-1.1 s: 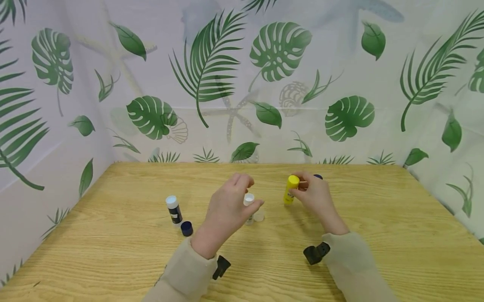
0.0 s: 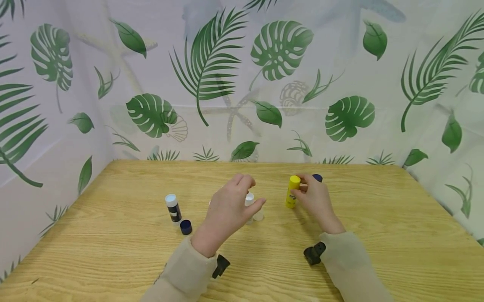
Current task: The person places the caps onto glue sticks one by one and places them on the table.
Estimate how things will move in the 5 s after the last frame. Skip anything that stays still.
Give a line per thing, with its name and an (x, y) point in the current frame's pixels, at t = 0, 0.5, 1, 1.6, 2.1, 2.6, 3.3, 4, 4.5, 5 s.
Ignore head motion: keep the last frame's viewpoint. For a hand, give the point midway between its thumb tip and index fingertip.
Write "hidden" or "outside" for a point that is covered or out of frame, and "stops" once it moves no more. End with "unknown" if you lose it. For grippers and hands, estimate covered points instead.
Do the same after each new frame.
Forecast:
left hand: (266, 191) (266, 192) (265, 191) (262, 190) (255, 185) (255, 189) (256, 193) (258, 199) stops
right hand: (296, 180) (297, 180) (297, 180) (298, 168) (290, 170) (299, 180) (296, 183) stops

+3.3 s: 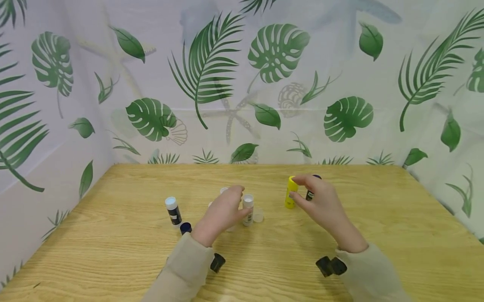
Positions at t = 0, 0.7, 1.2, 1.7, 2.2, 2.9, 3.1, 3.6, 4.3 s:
white glue stick: (248, 210) (248, 211) (249, 213) (248, 212) (245, 199) (246, 185) (246, 185) (241, 182) (238, 182)
left hand: (255, 195) (257, 200) (258, 202) (258, 200) (254, 193) (254, 182) (255, 182) (254, 180) (250, 178)

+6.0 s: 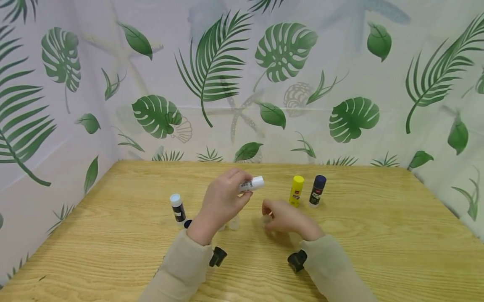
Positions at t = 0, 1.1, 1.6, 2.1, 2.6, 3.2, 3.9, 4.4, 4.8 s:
white glue stick: (250, 185) (253, 187) (254, 188) (255, 190) (256, 191) (257, 192) (259, 191) (258, 184) (258, 184)
clear plastic cap: (266, 220) (272, 192) (273, 192) (274, 189) (274, 189) (271, 191) (277, 187) (277, 181) (278, 181)
right hand: (270, 215) (273, 190) (274, 188) (276, 188) (276, 187) (273, 188) (276, 185) (285, 180) (285, 180)

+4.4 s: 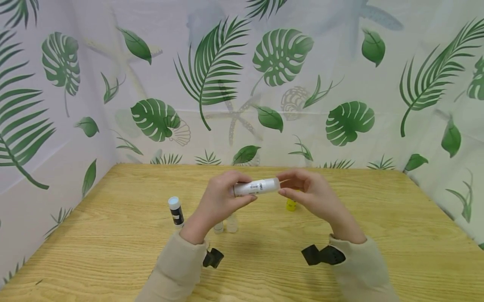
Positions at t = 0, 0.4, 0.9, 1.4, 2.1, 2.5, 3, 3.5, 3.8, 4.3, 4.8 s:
white glue stick: (256, 187) (256, 187) (257, 186) (256, 189) (252, 181) (252, 183) (263, 186) (270, 192) stops
clear plastic cap: (275, 184) (275, 184) (274, 181) (269, 180) (257, 169) (258, 172) (268, 173) (273, 181) stops
right hand: (282, 182) (282, 183) (280, 181) (276, 178) (262, 171) (263, 172) (272, 173) (276, 180) stops

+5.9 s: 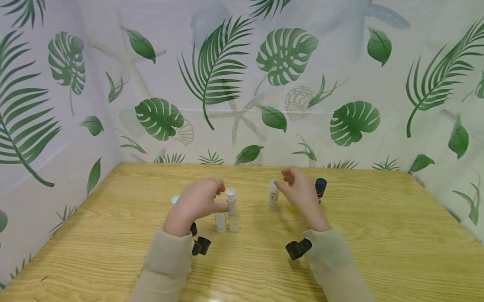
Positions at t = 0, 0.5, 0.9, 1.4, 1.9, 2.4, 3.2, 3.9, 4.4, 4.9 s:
white glue stick: (220, 221) (221, 218) (221, 218) (222, 219) (230, 206) (231, 184) (227, 178) (227, 179) (223, 180) (224, 181)
left hand: (236, 197) (231, 207) (232, 206) (233, 209) (240, 200) (241, 184) (240, 177) (238, 180) stops
right hand: (282, 175) (279, 174) (284, 180) (291, 185) (290, 186) (287, 188) (283, 192) (282, 193) (277, 195) (259, 194)

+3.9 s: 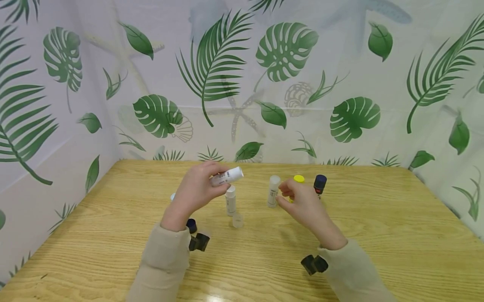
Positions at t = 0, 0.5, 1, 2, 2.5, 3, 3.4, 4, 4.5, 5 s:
white glue stick: (227, 176) (222, 177) (223, 178) (197, 173) (197, 175) (199, 176) (199, 177) (208, 179) (223, 185) (237, 189)
clear plastic cap: (206, 237) (206, 237) (206, 237) (206, 237) (206, 237) (207, 242) (213, 246) (222, 234) (253, 215) (264, 192)
left hand: (238, 177) (235, 177) (235, 178) (211, 174) (212, 176) (212, 177) (213, 177) (221, 179) (234, 185) (244, 189)
right hand: (282, 190) (277, 191) (259, 191) (220, 219) (218, 230) (218, 237) (223, 241) (229, 229) (256, 209) (266, 188)

